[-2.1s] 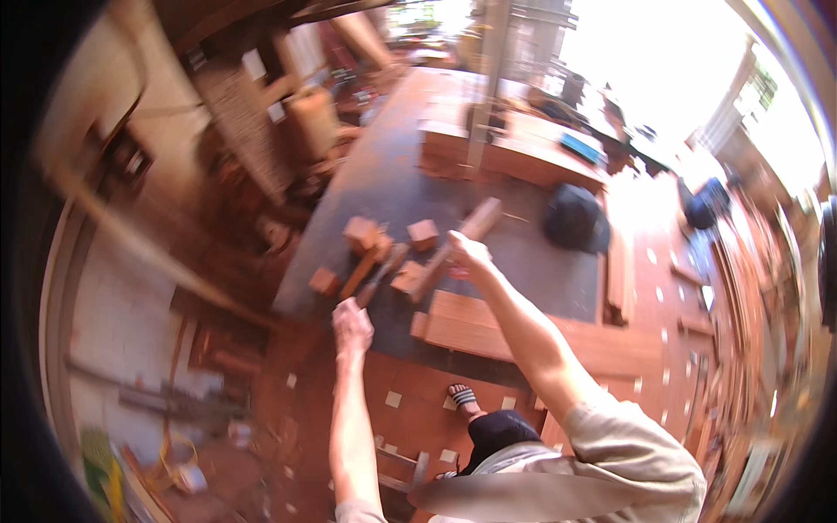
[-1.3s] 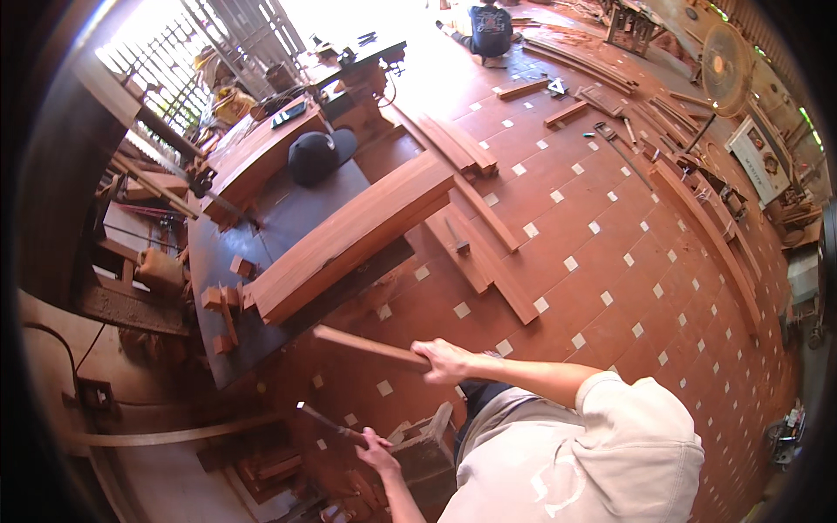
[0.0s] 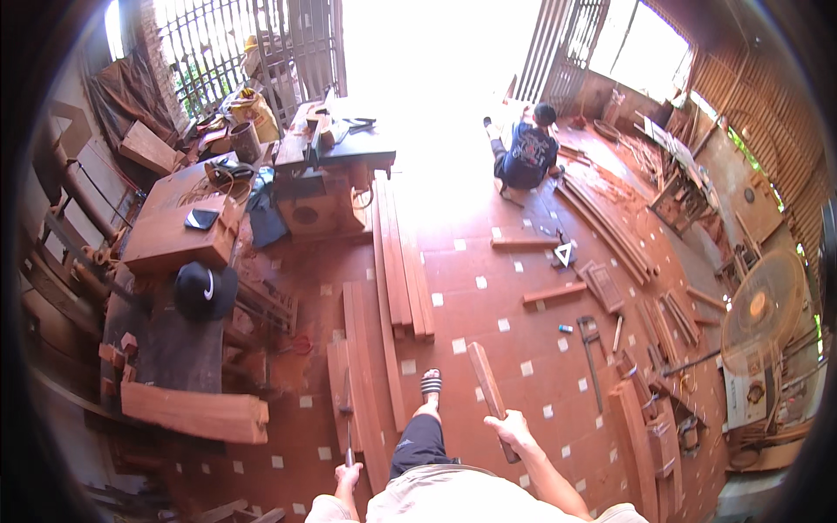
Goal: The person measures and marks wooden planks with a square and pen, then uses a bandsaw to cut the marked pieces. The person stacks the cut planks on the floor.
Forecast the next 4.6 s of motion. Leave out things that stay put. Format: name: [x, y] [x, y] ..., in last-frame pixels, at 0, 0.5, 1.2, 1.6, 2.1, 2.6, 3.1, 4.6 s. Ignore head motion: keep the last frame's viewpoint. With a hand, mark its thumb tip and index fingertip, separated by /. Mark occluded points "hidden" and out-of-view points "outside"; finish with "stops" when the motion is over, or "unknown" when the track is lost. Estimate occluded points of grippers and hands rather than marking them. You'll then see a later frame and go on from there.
chisel with wooden handle: [349, 443] [367, 239] [334, 152] [343, 138] [343, 138] hidden hidden hidden
short wooden striking stick: [493, 400] [464, 133] [417, 27] [387, 55] [422, 51] hidden hidden hidden
left hand: [362, 464]/[356, 470] [376, 264]/[366, 271] [340, 158]/[339, 173] [351, 158]/[343, 168] [485, 117]/[473, 121] [656, 240]/[636, 236] outside unknown
right hand: [484, 421]/[496, 423] [476, 248]/[487, 254] [408, 129]/[411, 128] [382, 121]/[385, 120] [398, 184]/[405, 187] [423, 303]/[422, 297] [409, 393]/[420, 386] [130, 440]/[138, 441]

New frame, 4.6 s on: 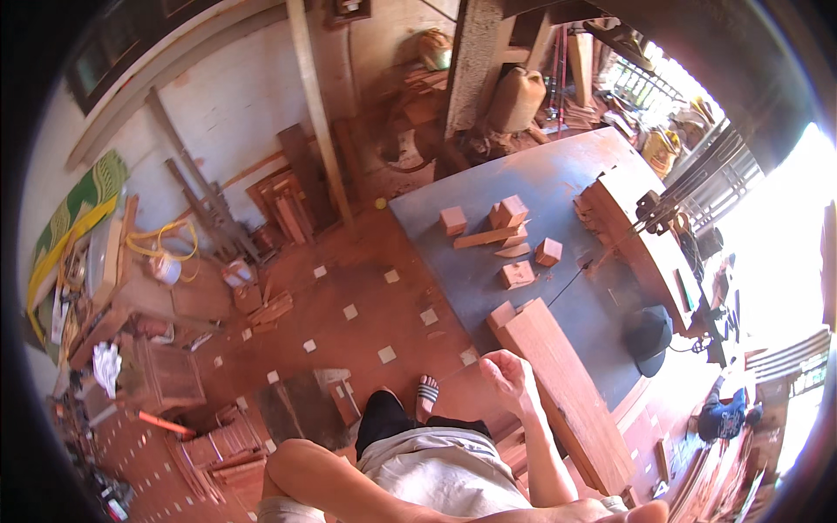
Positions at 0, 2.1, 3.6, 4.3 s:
left hand: outside [302, 128]/[300, 131] [486, 159]/[486, 158] [482, 160]/[484, 159]
right hand: [482, 362]/[481, 367] [404, 84]/[412, 89] [431, 224]/[439, 232] [425, 224]/[432, 235]

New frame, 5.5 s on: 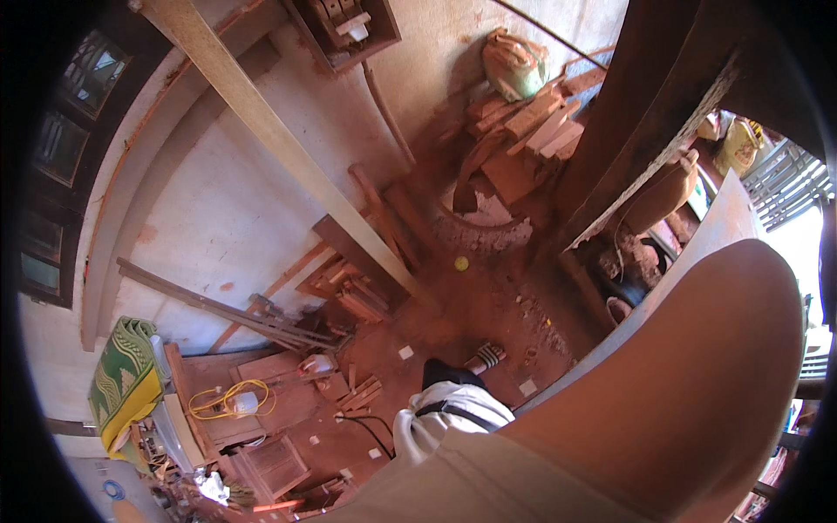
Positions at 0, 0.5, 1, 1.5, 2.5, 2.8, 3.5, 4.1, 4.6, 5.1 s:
thin wooden strip: [613, 443] [613, 443] [613, 443] [613, 443] [613, 443] [613, 443] [647, 451] [689, 363] [684, 369] [684, 369]
small wooden block: [665, 431] [665, 431] [665, 431] [665, 431] [665, 431] [665, 431] [665, 431] [696, 344] stops
bunch of wooden offcut blocks: [637, 416] [637, 416] [637, 416] [637, 416] [637, 416] [637, 416] [640, 423] [659, 354] stops
small wooden block: [584, 433] [584, 433] [584, 433] [584, 433] [584, 433] [584, 433] [584, 433] [584, 433] [588, 425] [621, 406]
flat wooden offcut block: [636, 460] [636, 460] [636, 460] [636, 460] [636, 460] [636, 460] [638, 448] [672, 365] [678, 372] [678, 372]
thin pointed wood sliver: hidden hidden hidden hidden hidden hidden [644, 468] [644, 468] [655, 423] [660, 393]
left hand: [642, 494]/[650, 489] [645, 438]/[651, 429] outside [645, 353]/[641, 361] [607, 255]/[608, 258] [623, 311]/[637, 302] [615, 427]/[654, 394] [639, 363]/[659, 316] [567, 426]/[599, 413] [581, 400]/[600, 375]
right hand: [587, 434]/[588, 425] [565, 428]/[571, 422] [573, 435]/[579, 429] [565, 438]/[569, 433] [586, 422]/[591, 419] [597, 443]/[604, 453] [629, 444]/[639, 455] [669, 368]/[682, 367] [642, 426]/[643, 422] [629, 409]/[635, 404]

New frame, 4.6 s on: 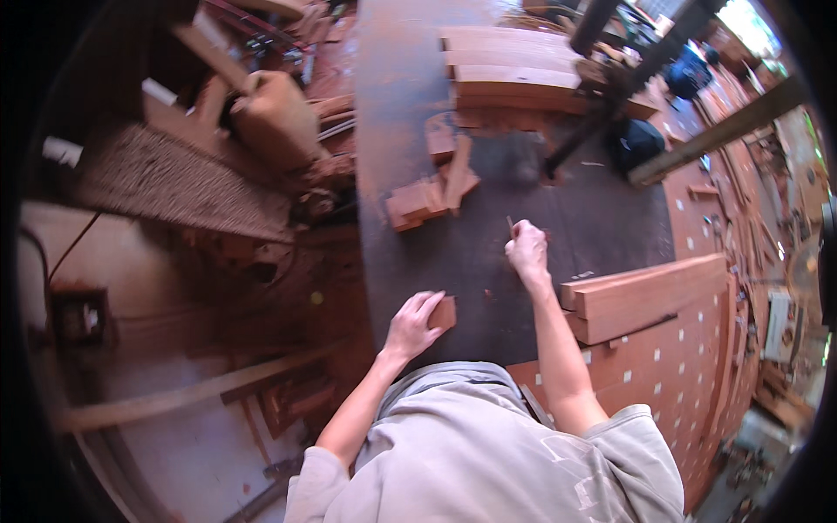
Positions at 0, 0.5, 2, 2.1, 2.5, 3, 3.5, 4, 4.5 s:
black baseball cap: [637, 146] [637, 146] [637, 146] [637, 146] [637, 146] [637, 146] [637, 146] [633, 145] [635, 47]
small wooden block: [442, 314] [440, 273] stops
thin pointed wood sliver: [511, 229] [470, 213] stops
left hand: [441, 328]/[443, 293] [416, 304]/[398, 276] [65, 333]/[65, 362] unknown
right hand: [518, 237]/[516, 233] [477, 249]/[482, 237] [458, 327]/[468, 319] [451, 325]/[461, 317] [452, 340]/[459, 335] [541, 420]/[547, 422] [671, 182]/[672, 191] [662, 154]/[662, 158] [659, 89]/[656, 87]

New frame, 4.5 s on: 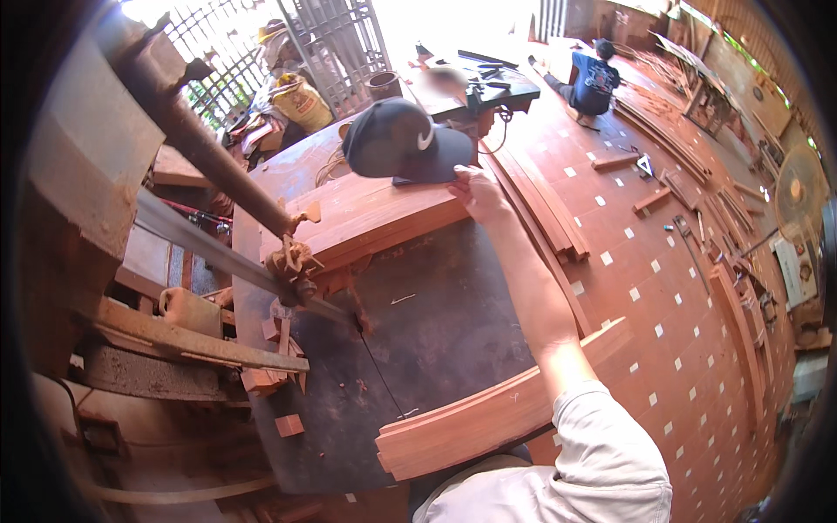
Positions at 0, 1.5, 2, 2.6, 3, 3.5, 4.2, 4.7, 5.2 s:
black baseball cap: [405, 144] [714, 255] [653, 155] [517, 59] [477, 54] stops
left hand: [403, 469]/[407, 474] [550, 454]/[551, 459] [607, 350]/[606, 357] [622, 266]/[619, 270] [651, 233]/[652, 239] [680, 250]/[679, 254] [714, 323]/[710, 325] [690, 431]/[687, 431] outside
right hand: [461, 168]/[457, 168] [717, 286]/[717, 288] [671, 182]/[674, 183] [538, 70]/[538, 73] [501, 66]/[503, 69] [593, 180]/[592, 185] [617, 308]/[613, 302] [624, 425]/[618, 415] [572, 439]/[570, 432]

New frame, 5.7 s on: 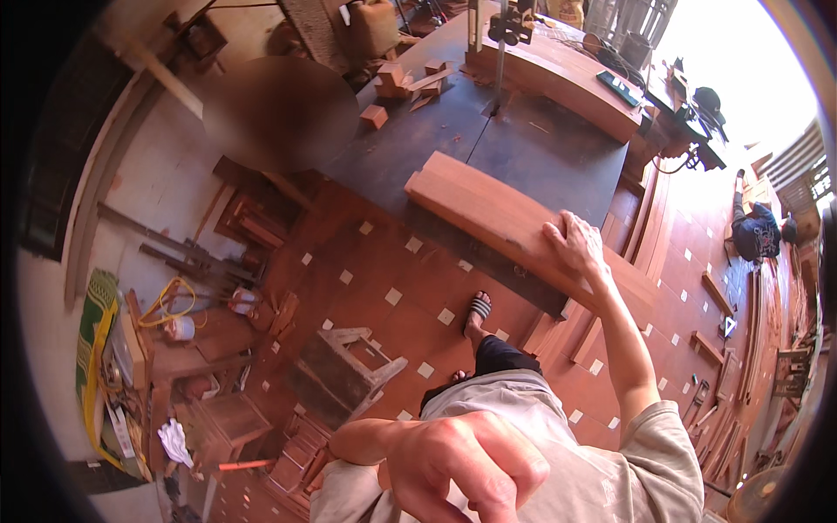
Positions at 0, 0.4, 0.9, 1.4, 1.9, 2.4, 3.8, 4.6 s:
long wooden plank: [539, 222] [538, 223] [559, 199] [549, 197] [547, 201] [545, 190] [558, 156] [556, 151]
left hand: outside [501, 298]/[517, 330] [449, 210]/[472, 254] [466, 155]/[483, 200] [463, 160]/[464, 179] [415, 120]/[421, 121] [468, 124]/[478, 111] [469, 118]/[480, 107]
right hand: [549, 225]/[565, 214] [538, 232]/[564, 226] [564, 203]/[587, 209] [561, 212]/[571, 195] [548, 216]/[562, 188] [546, 204]/[560, 181] [560, 174]/[573, 153] [561, 172]/[574, 150]

